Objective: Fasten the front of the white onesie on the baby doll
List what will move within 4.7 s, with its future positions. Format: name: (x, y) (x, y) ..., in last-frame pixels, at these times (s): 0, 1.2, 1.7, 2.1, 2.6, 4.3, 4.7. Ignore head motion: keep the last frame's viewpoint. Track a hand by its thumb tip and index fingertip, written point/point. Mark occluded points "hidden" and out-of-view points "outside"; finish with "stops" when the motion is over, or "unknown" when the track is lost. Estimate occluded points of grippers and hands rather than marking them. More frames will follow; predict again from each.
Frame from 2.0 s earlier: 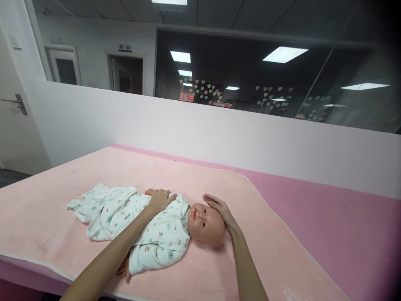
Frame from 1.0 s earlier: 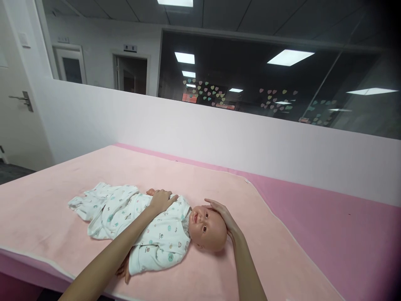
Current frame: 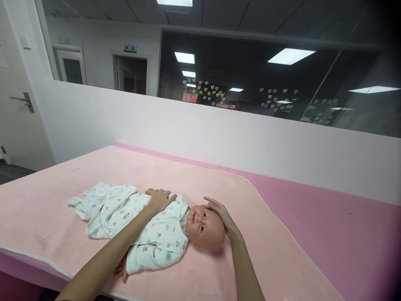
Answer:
left hand: (176, 195)/(170, 199) (176, 195)/(173, 197) (176, 195)/(177, 191) (177, 224)/(183, 218) (175, 199)/(176, 200) (180, 216)/(182, 210) (180, 213)/(180, 212)
right hand: (208, 202)/(204, 198) (207, 205)/(202, 202) (209, 201)/(204, 198) (215, 198)/(212, 194) (173, 204)/(172, 206) (221, 281)/(224, 274) (202, 280)/(201, 283)

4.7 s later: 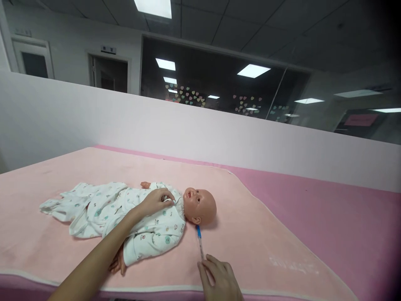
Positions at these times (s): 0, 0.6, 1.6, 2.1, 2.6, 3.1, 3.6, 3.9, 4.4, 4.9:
thermometer with blue end: (201, 247) hidden (199, 237) stops
left hand: (174, 201)/(175, 202) (169, 195)/(170, 197) (173, 203)/(176, 197) stops
right hand: (201, 260)/(200, 264) (168, 205)/(164, 190) (175, 200)/(169, 199) (175, 201)/(168, 199) (176, 202)/(167, 196) stops

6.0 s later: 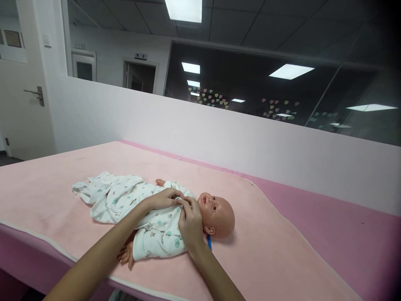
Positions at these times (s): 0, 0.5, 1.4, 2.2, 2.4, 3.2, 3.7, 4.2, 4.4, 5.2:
left hand: (181, 203)/(186, 204) (177, 203)/(179, 204) (172, 200)/(173, 198) (171, 199)/(173, 193) (172, 197)/(172, 196) (172, 204)/(174, 200) (171, 202)/(175, 197) (171, 202)/(175, 199) (172, 202)/(175, 199) (171, 203)/(172, 196)
right hand: (187, 208)/(177, 201) (185, 206)/(177, 200) (188, 209)/(179, 200) (171, 207)/(169, 207) (172, 203)/(171, 204) (176, 200)/(174, 202) (174, 200)/(172, 203) (176, 202)/(174, 205) (176, 203)/(175, 207) (175, 200)/(174, 204)

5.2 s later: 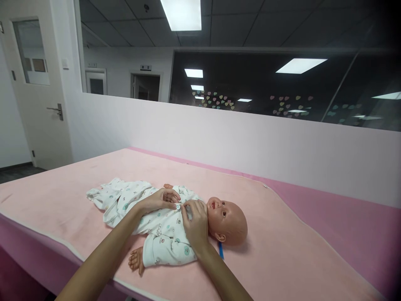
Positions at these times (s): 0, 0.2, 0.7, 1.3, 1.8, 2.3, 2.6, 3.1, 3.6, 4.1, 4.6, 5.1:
left hand: (179, 208)/(180, 202) (179, 206)/(180, 201) (177, 203)/(182, 193) (174, 203)/(180, 195) (168, 204)/(172, 201) (158, 223)/(165, 209) (162, 218)/(166, 210) (162, 217)/(166, 212) (163, 214)/(168, 211) (166, 210)/(165, 211) (164, 213)/(163, 211) (163, 213)/(164, 210)
right hand: (183, 206)/(183, 209) (181, 207)/(182, 210) (180, 208)/(179, 207) (182, 207)/(180, 209) (166, 208)/(168, 207) (167, 209)/(169, 212) (168, 209)/(170, 212) (168, 210)/(170, 213) (168, 212)/(170, 215) (169, 209)/(171, 214) (169, 208)/(171, 214) (169, 206)/(170, 211)

